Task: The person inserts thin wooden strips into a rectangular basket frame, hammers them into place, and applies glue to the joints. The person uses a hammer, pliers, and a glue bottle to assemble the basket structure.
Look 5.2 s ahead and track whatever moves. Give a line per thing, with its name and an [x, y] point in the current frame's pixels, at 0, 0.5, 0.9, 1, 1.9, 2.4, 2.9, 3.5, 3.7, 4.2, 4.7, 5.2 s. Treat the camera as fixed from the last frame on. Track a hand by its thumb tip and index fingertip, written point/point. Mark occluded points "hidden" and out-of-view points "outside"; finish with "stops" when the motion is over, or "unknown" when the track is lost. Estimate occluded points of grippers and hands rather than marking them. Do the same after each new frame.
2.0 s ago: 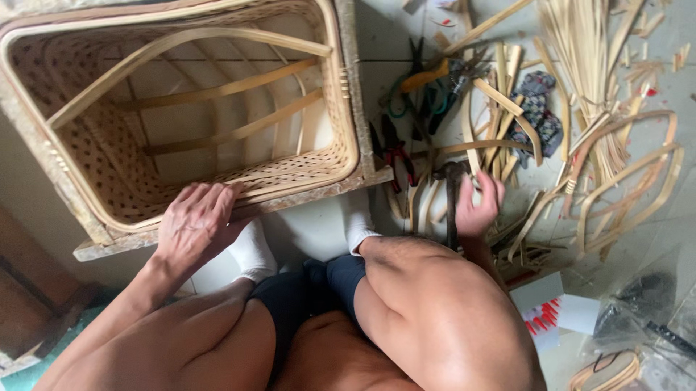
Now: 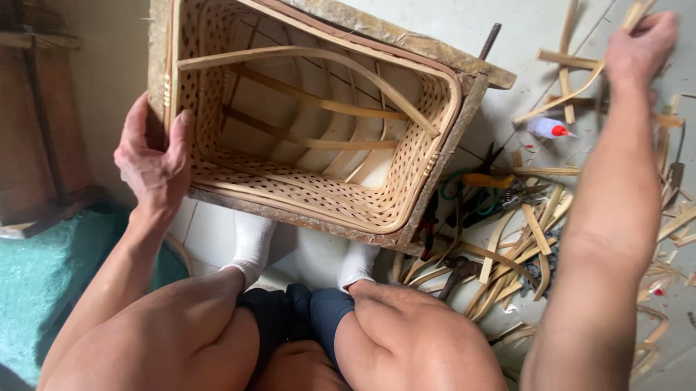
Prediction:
woven basket in wooden frame: [315, 114] [316, 114] [314, 125] [315, 124] [303, 126] [282, 107] [267, 125] [275, 107] [276, 105] [308, 123] [316, 116] [312, 113]
long thin bamboo strip: [596, 74] [514, 93] [390, 122] [363, 128] [368, 139] [212, 101] [315, 82] stops
long thin bamboo strip: hidden hidden hidden hidden hidden hidden [613, 74] [582, 161] [666, 185] [356, 162] [329, 148] [326, 172]
left hand: [183, 116]/[151, 94] [182, 119]/[152, 93] [178, 122]/[142, 91] [178, 122]/[143, 92] [174, 118]/[166, 85] [169, 118]/[146, 86] [160, 146]/[153, 141] [159, 134]/[154, 132] [170, 131]/[145, 101] [176, 129]/[142, 94] [178, 126]/[138, 90] [173, 119]/[147, 90]

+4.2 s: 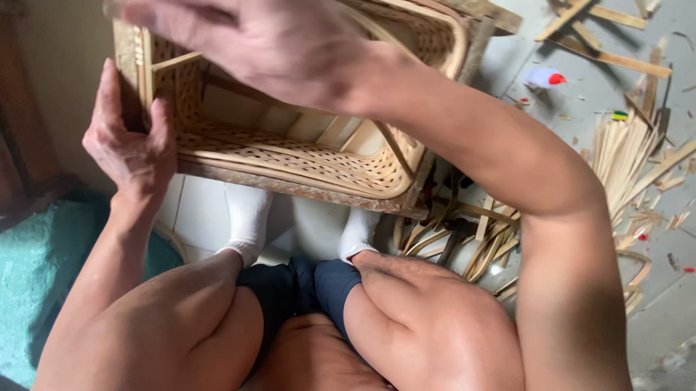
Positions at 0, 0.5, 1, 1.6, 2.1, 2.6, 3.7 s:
woven basket in wooden frame: [299, 98] [310, 90] [312, 84] [326, 77] [321, 79] [297, 82] [297, 82]
long thin bamboo strip: [383, 130] [368, 129] [377, 143] [386, 144] [203, 87] [303, 101] [303, 101]
left hand: [154, 109]/[111, 69] [156, 105]/[106, 64] [152, 97]/[120, 62] [159, 100]/[152, 74] [170, 83]/[105, 27] [330, 9]/outside [343, 14]/outside
right hand: [192, 46]/[166, 27] [153, 66]/[119, 34] [162, 101]/[145, 83] [179, 98]/[170, 92] [217, 83]/[205, 61] [375, 6]/[346, 26] [382, 24]/outside

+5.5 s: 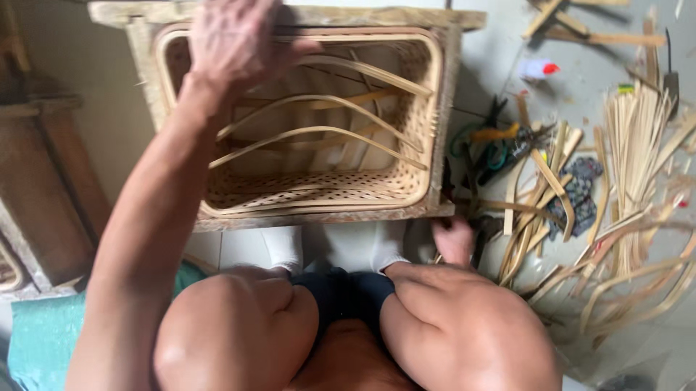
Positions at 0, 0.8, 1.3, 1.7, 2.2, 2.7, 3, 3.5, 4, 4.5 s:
dark-bladed knife: hidden [398, 25] [464, 134] [487, 171] [503, 197] [505, 190] stops
short thin bamboo strip: [544, 15] [544, 15] [544, 15] [544, 15] [544, 15] [544, 15] [536, 12] [494, 119] [429, 156] [419, 160]
left hand: [316, 49]/outside [320, 44]/outside [321, 44]/outside [320, 47]/[282, 4] [313, 45]/[272, 6] [364, 48]/[324, 15] [374, 46]/[333, 14] [375, 202]/[380, 150] [349, 219]/[355, 191] [346, 216]/[353, 193]
right hand: [445, 221]/[454, 216] [378, 36]/[398, 40] unknown

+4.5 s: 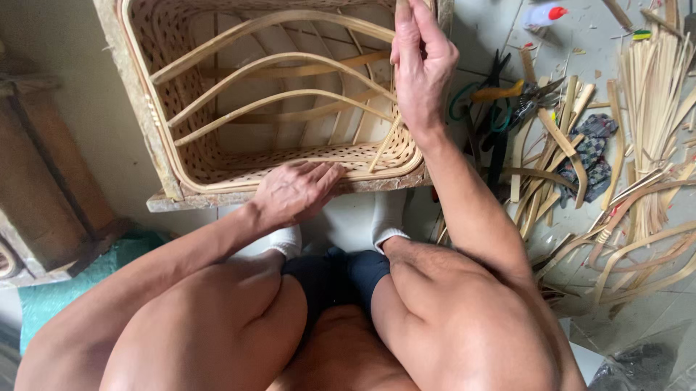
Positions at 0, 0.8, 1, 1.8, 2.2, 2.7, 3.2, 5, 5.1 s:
short thin bamboo strip: [396, 122] [392, 95] [394, 98] [398, 94] [397, 69] stops
short thin bamboo strip: hidden hidden hidden outside outside outside [550, 42] [355, 106] [346, 110]
right hand: [401, 19]/outside [375, 7]/outside [378, 18]/outside [368, 2]/outside outside outside outside [326, 30]/outside [326, 37]/outside

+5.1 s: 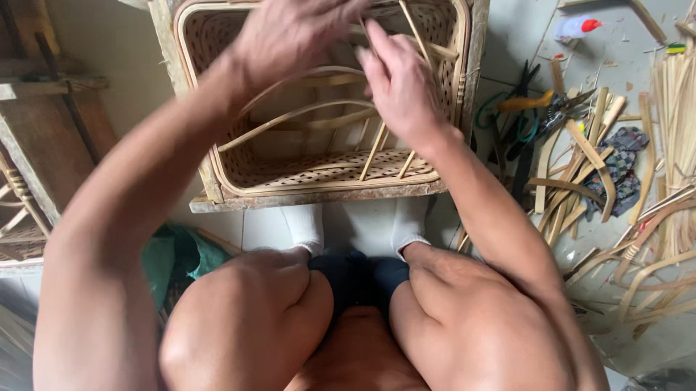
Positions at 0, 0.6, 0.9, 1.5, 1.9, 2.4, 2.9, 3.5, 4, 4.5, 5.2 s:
ball-peen hammer: [508, 231] [508, 231] [508, 231] [508, 231] [508, 231] [508, 231] [528, 221] [601, 262] [428, 205] [423, 183] [406, 195]
short thin bamboo strip: [383, 122] [386, 87] stops
right hand: [368, 54]/[371, 19] [452, 173]/[448, 167] [515, 167]/[527, 160] [513, 182]/[533, 174] [449, 306]/[447, 296] [441, 321]/[429, 302] [442, 330]/[436, 312] [455, 316]/[444, 288] [442, 216]/[423, 197] [418, 210]/[408, 183] [403, 210]/[390, 190]

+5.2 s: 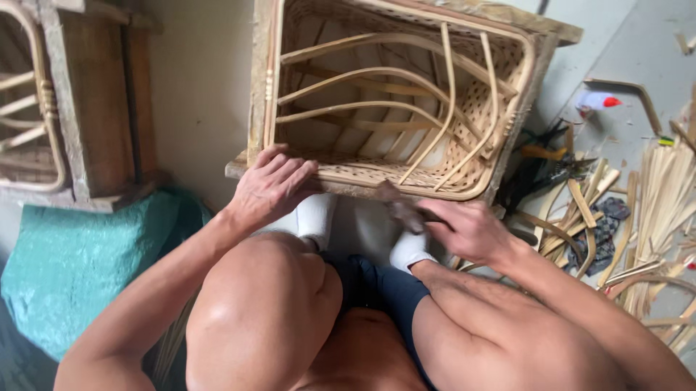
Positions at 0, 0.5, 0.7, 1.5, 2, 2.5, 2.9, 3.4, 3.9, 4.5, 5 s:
woven basket in wooden frame: [394, 98] [390, 93] [396, 96] [374, 99] [371, 94] [373, 87] [419, 92] [395, 95] [383, 89] [348, 70] [348, 70]
ball-peen hammer: [415, 212] [470, 227] [487, 237] [476, 43] [555, 50] [503, 141] [519, 245] [581, 211] outside outside outside
left hand: [311, 186]/[316, 157] [270, 145]/[255, 109] [270, 144]/[260, 111] outside outside [387, 25]/outside [289, 101]/[269, 55] [282, 128]/[251, 96] [273, 133]/[246, 102] outside unknown
right hand: [430, 224]/[423, 202] [485, 240]/[480, 222] [500, 245]/[498, 226] [501, 49]/[493, 24] [570, 60]/[554, 59] [525, 156]/[515, 151] [531, 236]/[532, 232] [577, 225]/[564, 212] outside/[411, 1] outside outside

